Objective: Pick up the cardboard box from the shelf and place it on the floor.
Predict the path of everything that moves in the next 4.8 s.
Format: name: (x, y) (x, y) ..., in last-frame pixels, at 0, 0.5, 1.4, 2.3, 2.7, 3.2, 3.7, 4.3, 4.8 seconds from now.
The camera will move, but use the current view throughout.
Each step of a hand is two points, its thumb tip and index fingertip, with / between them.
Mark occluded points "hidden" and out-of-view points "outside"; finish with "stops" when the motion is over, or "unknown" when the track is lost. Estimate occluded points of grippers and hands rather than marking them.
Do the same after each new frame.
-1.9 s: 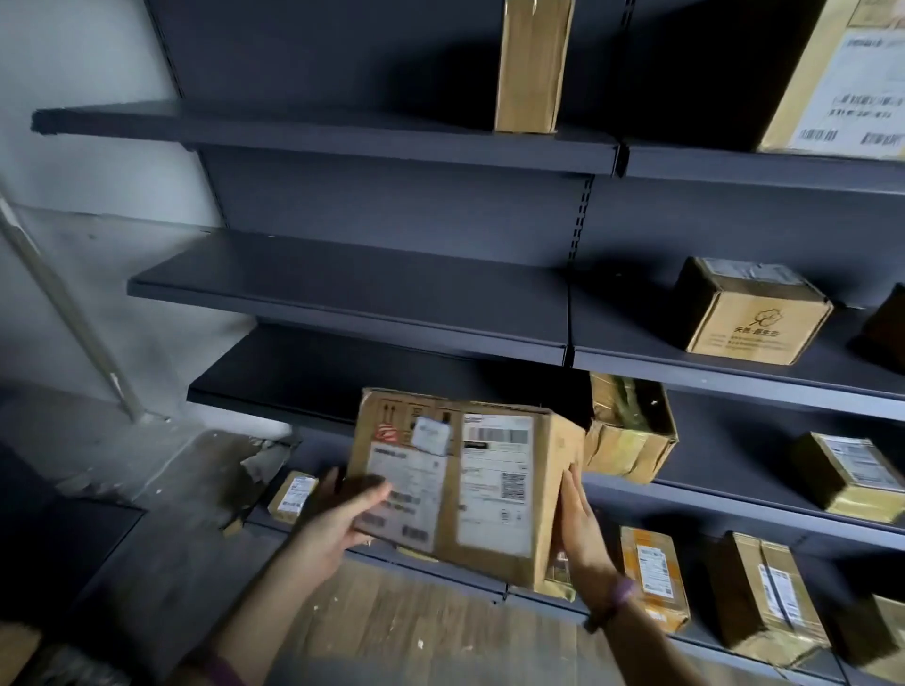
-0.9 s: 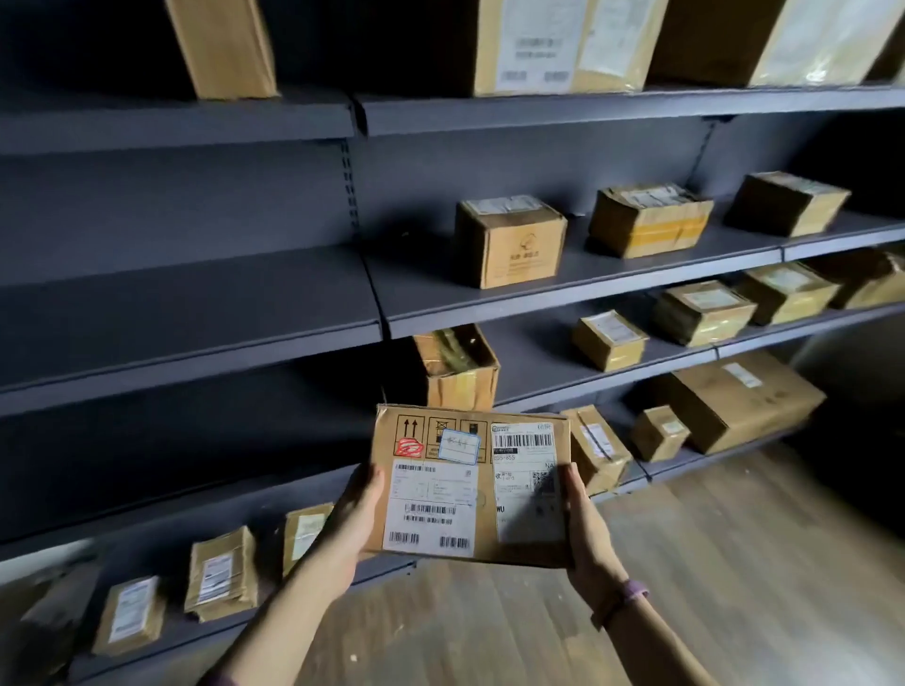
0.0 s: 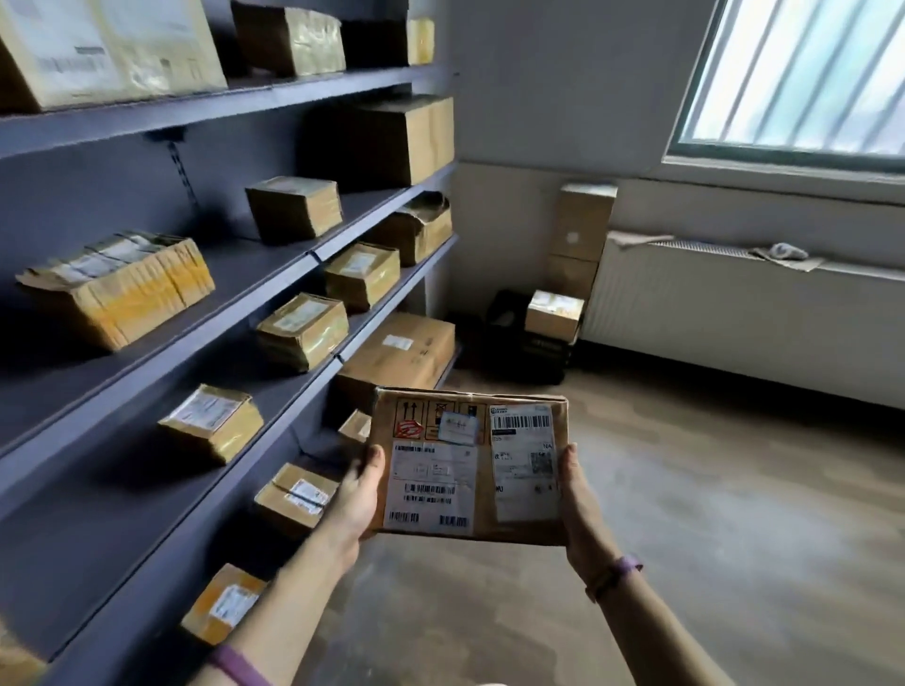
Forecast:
cardboard box with two white labels and a red stamp: (468, 465) (528, 341) (557, 239) (575, 209) (582, 221) (583, 224) (578, 235) (574, 248) (576, 243)
left hand: (378, 447)/(387, 453) (461, 327)/(467, 332) (519, 224)/(518, 233) (548, 197)/(547, 205) (558, 202)/(557, 210) (562, 200)/(560, 209) (556, 220)/(553, 229) (553, 234)/(549, 244) (557, 229)/(550, 236)
right hand: (570, 443)/(529, 448) (602, 335)/(572, 340) (605, 239)/(587, 249) (609, 207)/(598, 213) (613, 216)/(602, 223) (616, 221)/(605, 226) (609, 229)/(598, 233) (601, 237)/(592, 244) (597, 235)/(602, 243)

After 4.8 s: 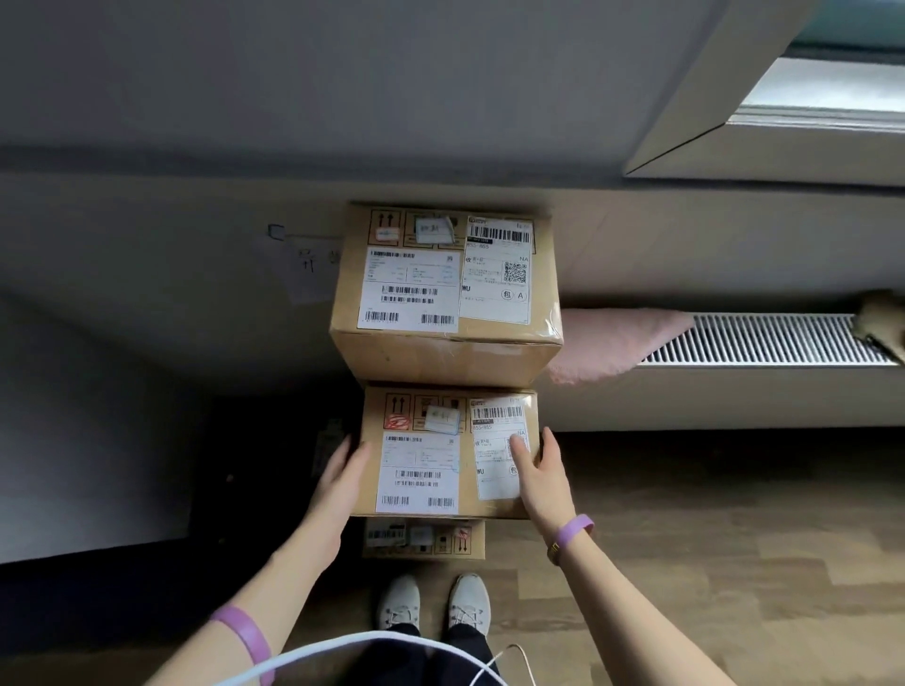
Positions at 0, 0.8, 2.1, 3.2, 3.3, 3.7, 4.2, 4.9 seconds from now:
cardboard box with two white labels and a red stamp: (447, 453) (454, 418) stops
left hand: (371, 442)/(357, 431) outside unknown
right hand: (510, 436)/(524, 428) outside/(174, 597) unknown

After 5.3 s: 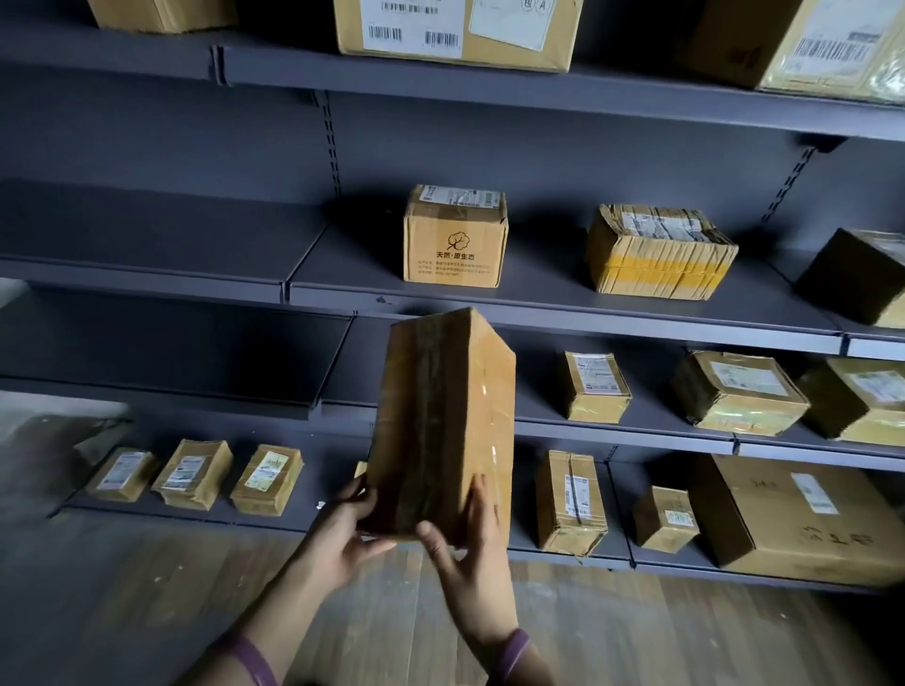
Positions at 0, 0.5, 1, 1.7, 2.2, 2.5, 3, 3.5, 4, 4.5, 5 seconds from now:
long taped cardboard box with a blue-edged sticker: (443, 426) (443, 421) (461, 458) (445, 476) (430, 459) (510, 472) (813, 631) outside outside outside outside
left hand: (380, 497)/(387, 485) (359, 484)/(373, 486) (395, 510)/(406, 489) (411, 515)/(396, 485) (396, 491)/(358, 457) (470, 494)/(440, 447) (771, 635)/(742, 562) outside outside outside outside
right hand: (424, 516)/(475, 470) (524, 509)/(499, 496) (504, 522)/(483, 529) (505, 495)/(489, 490) (455, 471)/(453, 449) (536, 494)/(539, 472) outside outside outside outside outside

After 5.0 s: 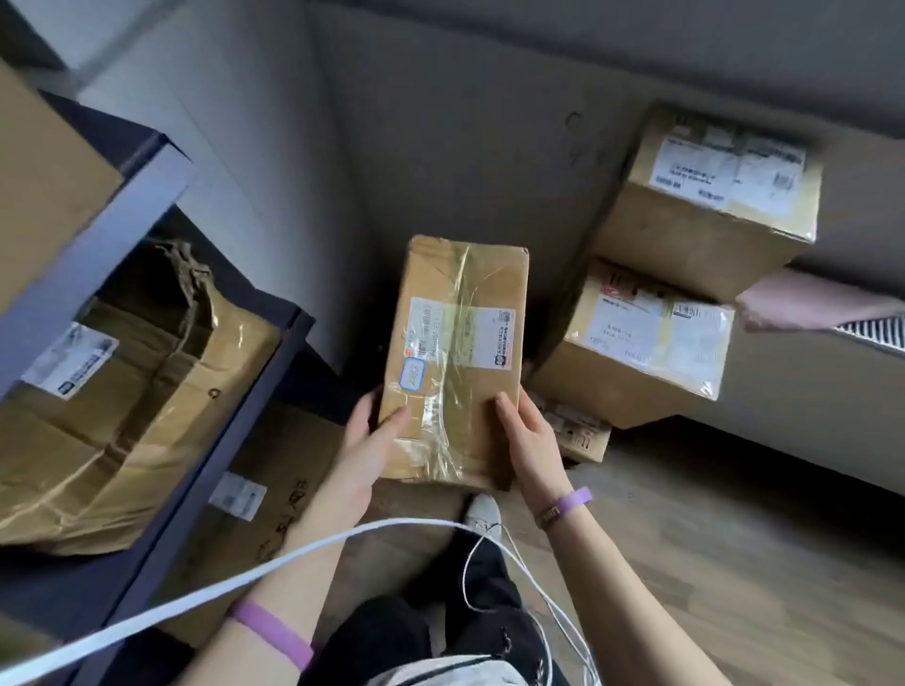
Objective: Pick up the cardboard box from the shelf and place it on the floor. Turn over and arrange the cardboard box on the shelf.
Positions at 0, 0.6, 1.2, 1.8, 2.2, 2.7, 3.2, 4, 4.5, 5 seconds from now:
long taped cardboard box with a blue-edged sticker: (454, 361) (474, 355) (484, 362) (482, 360) (482, 355) (482, 355) (482, 355) hidden hidden hidden
left hand: (411, 412)/(400, 389) (446, 356)/(442, 348) (456, 355)/(458, 348) (450, 367)/(448, 357) (444, 308)/(443, 297) (309, 438)/(294, 402) outside unknown
right hand: (495, 397)/(487, 379) (496, 361)/(499, 359) (499, 366)/(505, 361) (476, 369)/(486, 361) (464, 317)/(474, 308) (365, 394)/(373, 343) outside unknown

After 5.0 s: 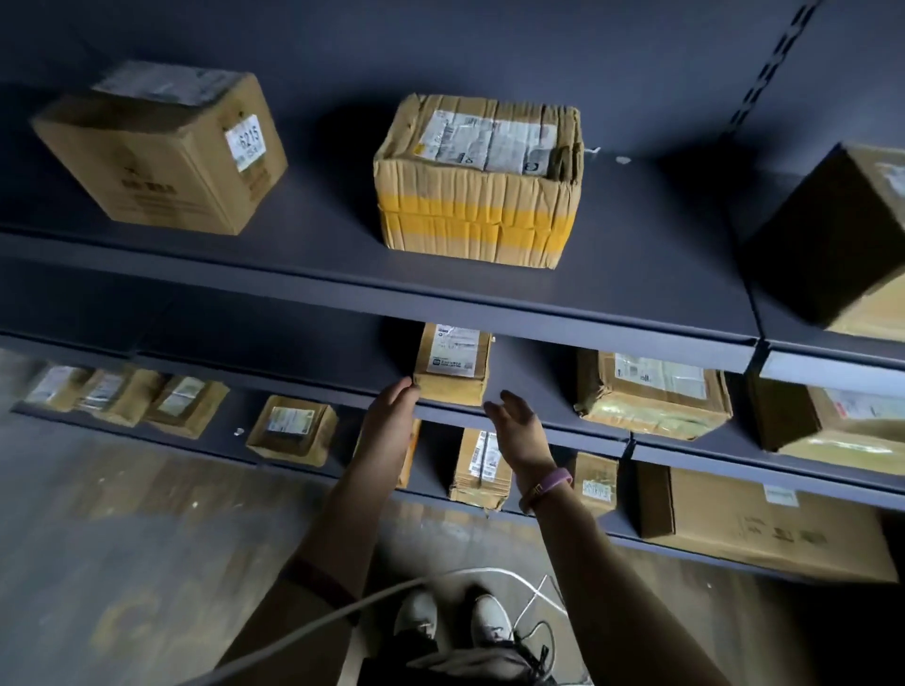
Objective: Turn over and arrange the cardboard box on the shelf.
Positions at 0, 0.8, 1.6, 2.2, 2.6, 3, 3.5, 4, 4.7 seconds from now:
small cardboard box with a white label: (454, 362) (451, 374) (452, 376) (448, 373) (437, 371) stops
flat taped cardboard box with a wide white label: (653, 392) (653, 392) (653, 392) (653, 392) (653, 392) (652, 401) (645, 410) (639, 453) (639, 412)
left hand: (414, 390)/(412, 375) (420, 392)/(417, 381) (422, 396)/(411, 379) (416, 370)/(404, 365) (487, 414)/(491, 416) (601, 383)/(574, 371) (620, 400)/(623, 398) (595, 491)/(584, 465) (613, 393)/(606, 383)
right hand: (485, 403)/(499, 394) (476, 396)/(478, 390) (476, 406)/(477, 391) (474, 392)/(482, 373) (554, 423)/(565, 414) (724, 425)/(738, 430) (715, 421)/(709, 416) (709, 516)/(720, 495) (713, 412)/(702, 408)

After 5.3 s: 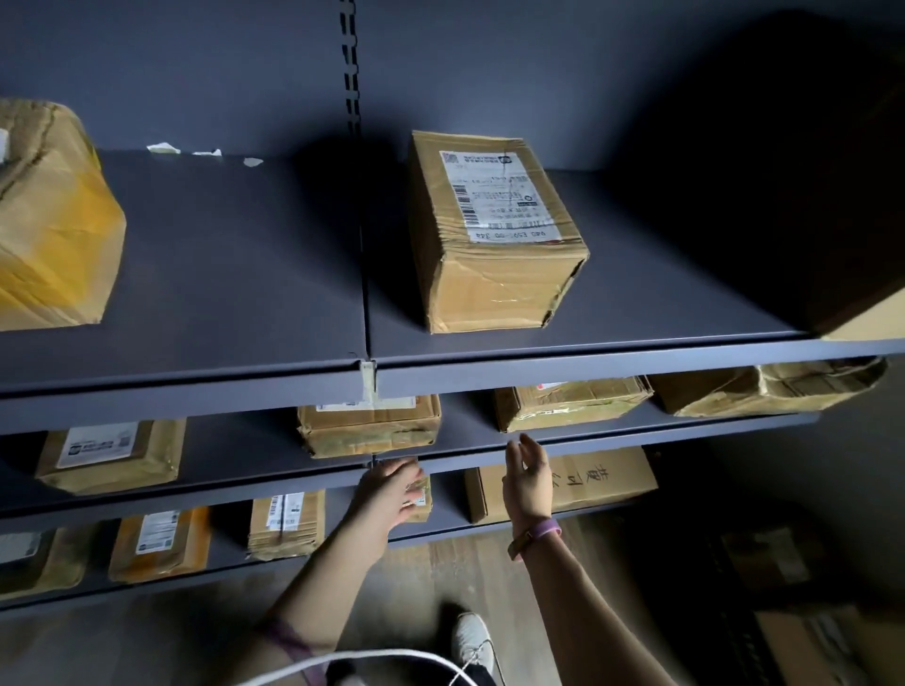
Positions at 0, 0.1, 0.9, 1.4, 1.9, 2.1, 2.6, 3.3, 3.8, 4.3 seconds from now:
flat cardboard box with a red-marked label: (571, 402) (571, 402) (565, 400) (584, 432) (575, 403) (574, 403) (574, 390) stops
large crumpled, torn cardboard box: (764, 388) (764, 388) (764, 388) (764, 388) (764, 388) (764, 388) (764, 388) (709, 387) (712, 389) (730, 420)
left hand: (417, 462)/(421, 460) (451, 446)/(455, 442) (535, 406)/(507, 394) (549, 488)/(537, 466) (527, 402)/(524, 396) (523, 399)/(526, 399) (645, 439)/(648, 436) (765, 367)/(715, 363) (770, 412)/(741, 397) (790, 534)/(783, 503)
right hand: (512, 443)/(521, 434) (545, 437)/(553, 429) (643, 395)/(635, 385) (666, 474)/(666, 451) (643, 387)/(639, 383) (635, 386)/(635, 378) (733, 422)/(726, 415) (858, 364)/(849, 364) (862, 396)/(853, 392) (903, 501)/outside

